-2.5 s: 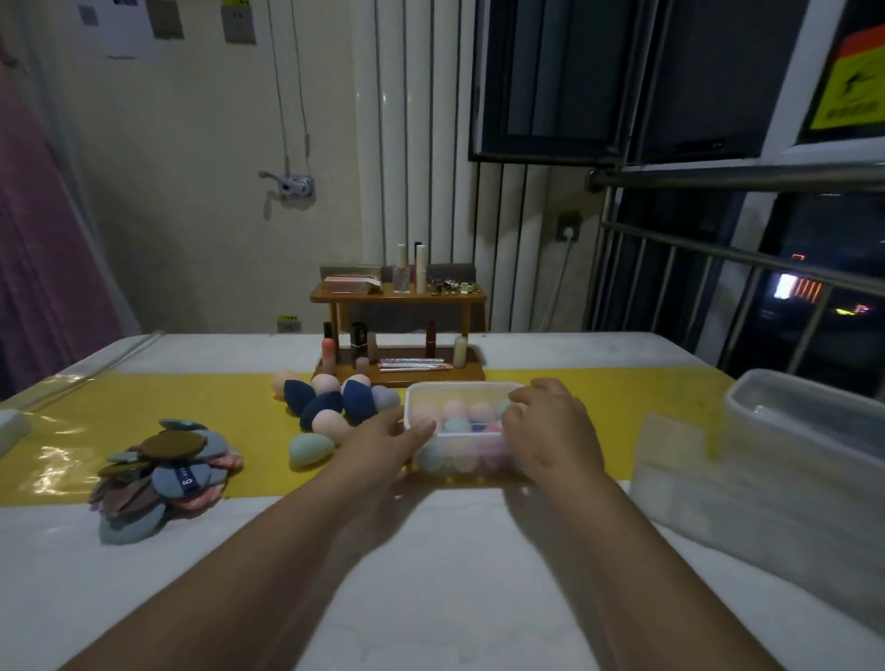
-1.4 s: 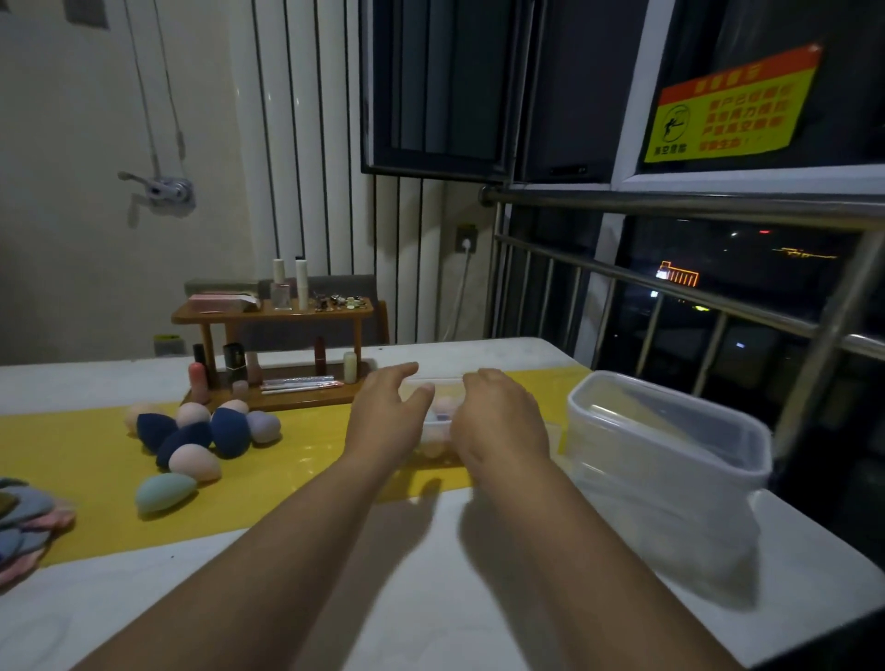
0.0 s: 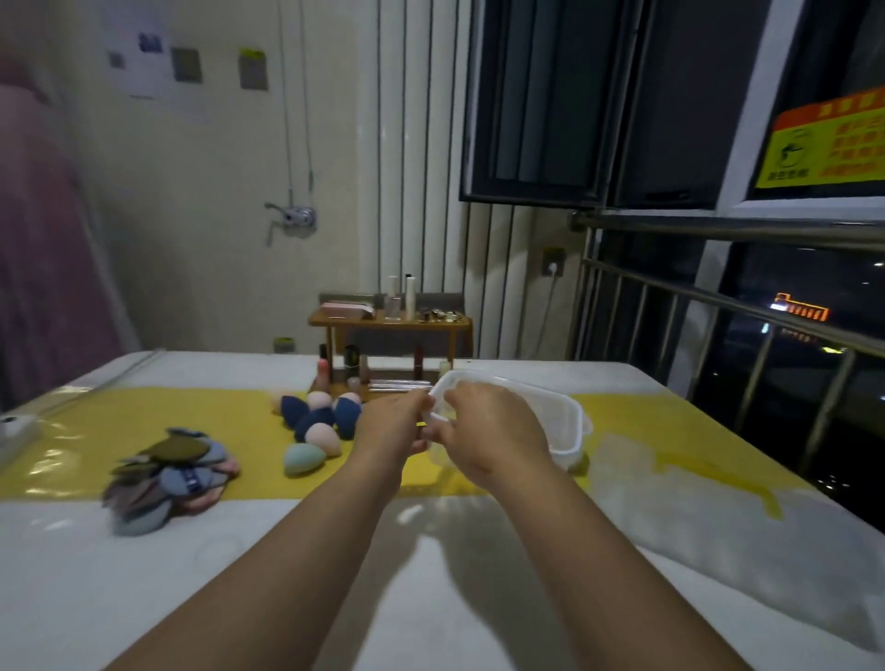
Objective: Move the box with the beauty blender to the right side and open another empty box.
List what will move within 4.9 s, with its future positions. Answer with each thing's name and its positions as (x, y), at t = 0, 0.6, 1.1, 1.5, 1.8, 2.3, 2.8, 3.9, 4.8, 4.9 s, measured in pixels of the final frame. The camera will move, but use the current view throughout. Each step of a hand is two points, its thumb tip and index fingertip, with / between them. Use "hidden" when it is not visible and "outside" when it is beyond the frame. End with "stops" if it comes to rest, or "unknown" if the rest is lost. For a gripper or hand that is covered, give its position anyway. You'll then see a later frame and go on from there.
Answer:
second clear plastic box with hinged lid: (509, 426) (400, 465) (396, 475) (389, 471) (387, 469) (369, 429) (365, 411) (373, 420) (400, 448) (398, 447)
left hand: (427, 405)/(433, 405) (329, 462)/(335, 462) (347, 428)/(359, 414) (337, 436)/(356, 422) (372, 479)/(376, 442) (354, 419)/(344, 389) (350, 414)/(327, 376) (355, 399)/(336, 369) (367, 451)/(348, 387) (364, 431)/(347, 397)
right hand: (428, 409)/(444, 402) (325, 478)/(341, 437) (435, 429)/(429, 424) (416, 423)/(408, 423) (420, 437)/(406, 424) (410, 415)/(404, 394) (405, 413)/(411, 378) (367, 418)/(379, 378) (428, 424)/(430, 399) (422, 426)/(430, 407)

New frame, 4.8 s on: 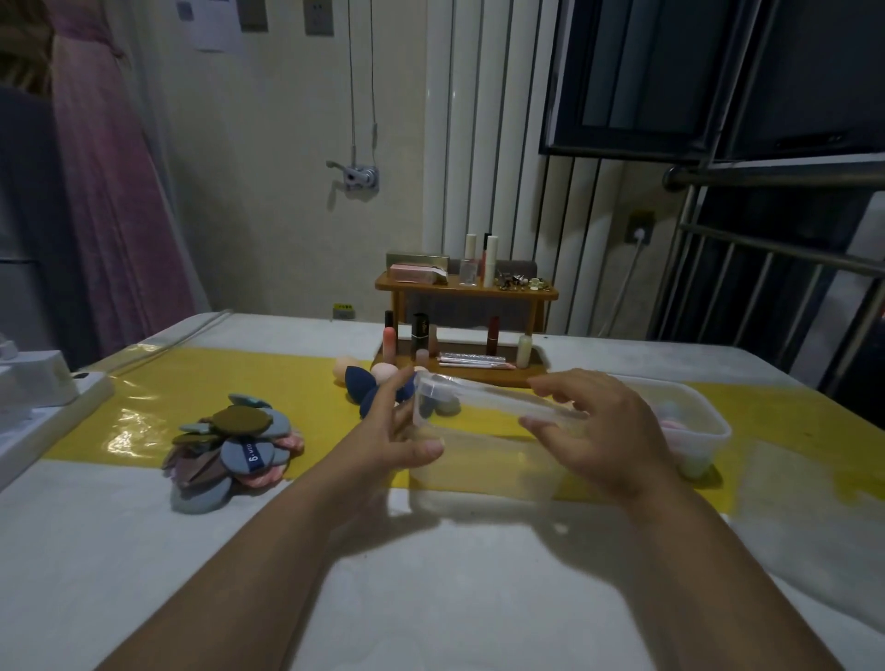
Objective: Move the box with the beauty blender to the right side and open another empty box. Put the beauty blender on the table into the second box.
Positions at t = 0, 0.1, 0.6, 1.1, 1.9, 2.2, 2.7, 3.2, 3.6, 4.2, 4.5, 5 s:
second clear plastic box with hinged lid: (491, 443) (488, 441) (488, 449) (499, 471) (512, 481) (513, 478) (513, 480) (515, 477) (515, 477) (520, 481) stops
mint green beauty blender: hidden hidden hidden (365, 436) (365, 436) (365, 436) (378, 425) (391, 414) (441, 404) (478, 442) (469, 452) (465, 454)
left hand: (448, 442)/(424, 362) (444, 417)/(422, 375) (422, 427)/(426, 402) (450, 440)/(455, 392) (445, 446)/(466, 401) (456, 448)/(476, 399) (421, 414)/(431, 397) (396, 423)/(377, 411) (455, 407)/(430, 406) (447, 443)/(442, 459) stops
right hand: (522, 414)/(525, 382) (515, 415)/(525, 392) (526, 396)/(564, 375) (593, 365)/(588, 355) (564, 389)/(572, 347) (536, 382)/(534, 355) (480, 432)/(481, 400) (455, 467)/(470, 405) (461, 438)/(454, 380) (485, 440)/(497, 427) (470, 442)/(483, 438) (468, 452)/(477, 440)

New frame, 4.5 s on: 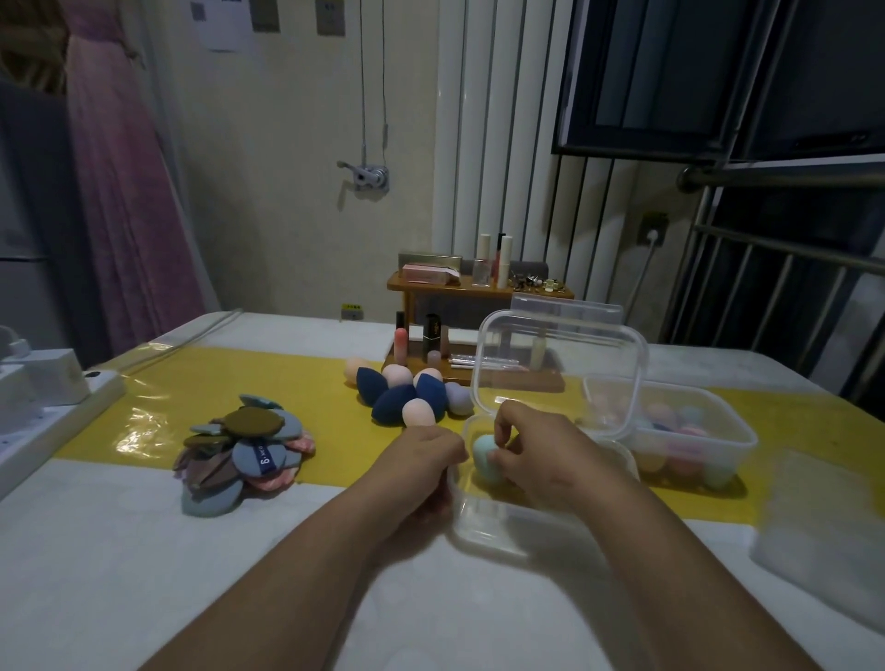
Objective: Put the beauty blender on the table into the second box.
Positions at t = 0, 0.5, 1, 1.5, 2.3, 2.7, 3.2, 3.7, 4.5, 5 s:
left hand: (465, 451)/(455, 468) (466, 453)/(456, 467) (465, 450)/(455, 466) (465, 452)/(453, 467) (466, 455)/(454, 467) (464, 452)/(455, 467) (465, 452)/(459, 467) (467, 455)/(461, 471) (441, 419)/(433, 432) (421, 429)/(433, 420)
right hand: (486, 446)/(500, 443) (484, 458)/(494, 445) (508, 456)/(495, 436) (502, 471)/(510, 465) (494, 475)/(496, 470) (496, 470)/(492, 467) (494, 481)/(477, 467) (494, 485)/(475, 470) (525, 437)/(515, 400) (531, 432)/(515, 404)

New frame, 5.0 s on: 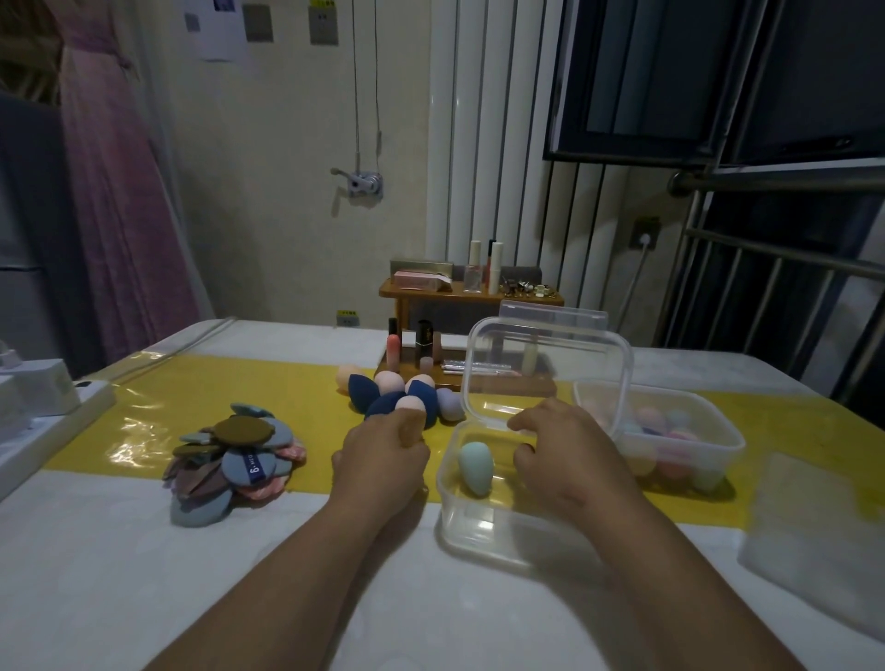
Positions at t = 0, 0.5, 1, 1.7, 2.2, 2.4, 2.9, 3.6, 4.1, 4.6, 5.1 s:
pale pink beauty blender: (411, 411) (478, 412) (480, 412) (515, 464) (510, 474) stops
navy blue beauty blender: (383, 405) (383, 405) (383, 405) (383, 405) (383, 405) (383, 405) (383, 405) (390, 404) (391, 411) (393, 406) (487, 415)
left hand: (411, 435)/(424, 427) (468, 437)/(486, 412) (467, 440)/(484, 411) (461, 441)/(471, 433) (462, 443)/(470, 431) (461, 443)/(469, 433) (461, 442)/(471, 431) (426, 417)/(417, 405) (409, 447)/(396, 418) (386, 411)/(387, 410) (465, 417)/(463, 405)
right hand: (520, 438)/(505, 409) (495, 422)/(483, 406) (517, 427)/(478, 407) (525, 448)/(514, 461) (528, 459)/(508, 469) (532, 470)/(506, 472) (530, 455)/(506, 468) (531, 441)/(507, 413) (530, 444)/(507, 411) (531, 443)/(507, 411) (488, 432)/(504, 390)

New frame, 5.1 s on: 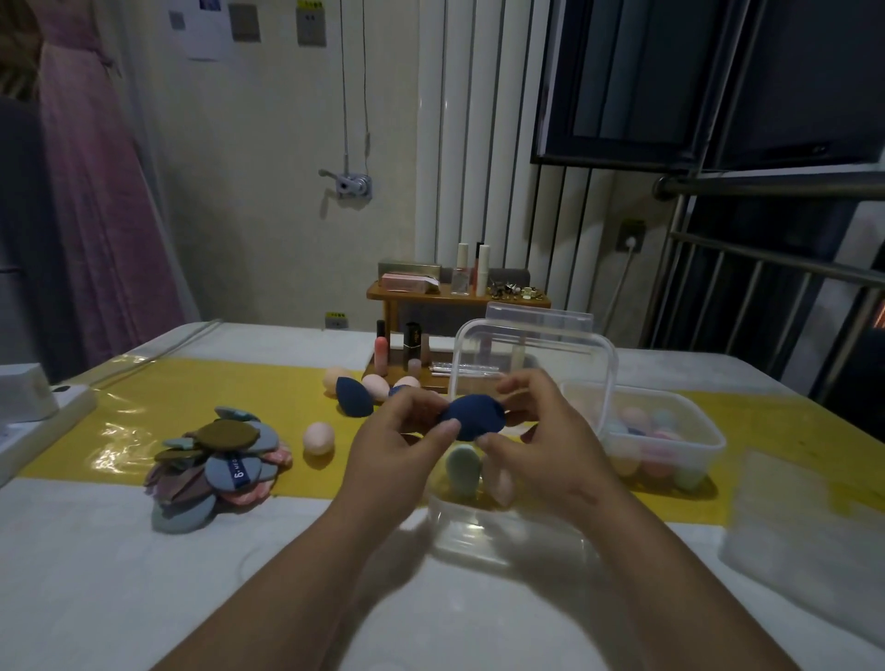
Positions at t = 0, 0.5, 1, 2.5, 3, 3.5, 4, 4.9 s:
navy blue beauty blender: (473, 416) (540, 445) (540, 483) (531, 491) stops
pale pink beauty blender: (318, 439) (318, 439) (318, 439) (318, 439) (366, 433) (414, 427) (464, 422) (577, 488)
left hand: (451, 419)/(449, 407) (451, 453)/(463, 439) (448, 454)/(459, 442) (443, 450)/(455, 443) (342, 436)/(342, 420) (354, 414)/(361, 403) (459, 424)/(441, 422) (443, 460)/(454, 440)
right hand: (474, 434)/(490, 392) (537, 437)/(528, 418) (555, 475)/(547, 450) (526, 432)/(528, 428) (521, 441)/(509, 421) (528, 440)/(509, 417) (492, 411)/(485, 382) (577, 458)/(581, 456)

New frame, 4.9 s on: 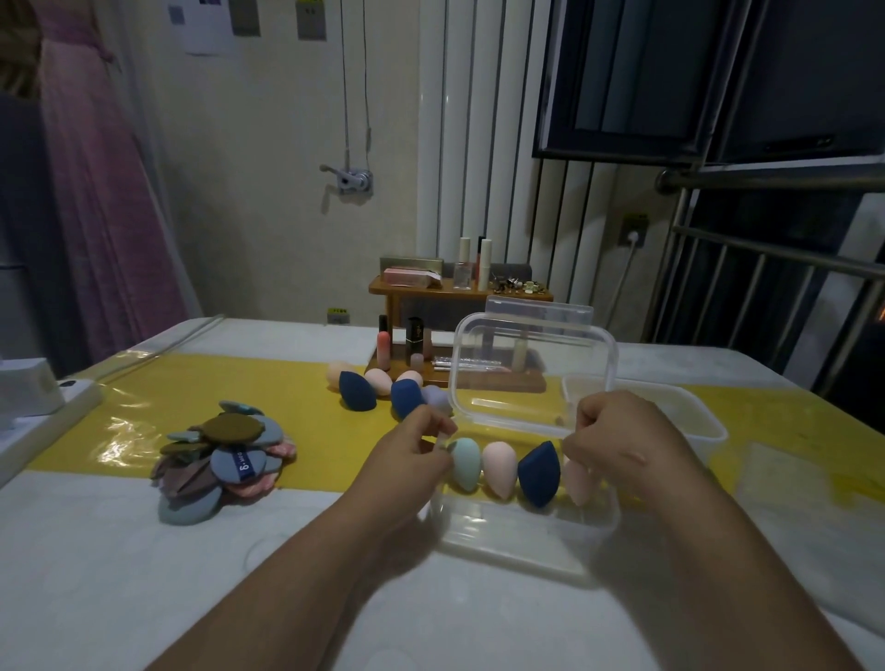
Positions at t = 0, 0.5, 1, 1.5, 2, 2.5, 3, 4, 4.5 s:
navy blue beauty blender: (407, 398) (407, 398) (407, 398) (407, 398) (407, 398) (410, 396) (410, 401) (477, 435) (463, 474)
left hand: (446, 453)/(457, 433) (446, 452)/(458, 433) (446, 452)/(458, 432) (446, 450)/(456, 429) (457, 429)/(455, 421) (426, 416)/(422, 392) (420, 422)/(419, 391) (433, 435)/(446, 418) (434, 444)/(455, 431)
right hand: (579, 450)/(583, 448) (563, 477)/(565, 448) (570, 499)/(567, 455) (570, 479)/(556, 443) (516, 442)/(497, 408) (517, 446)/(497, 405) (521, 437)/(496, 404) (484, 425)/(490, 408) (463, 467)/(466, 443)

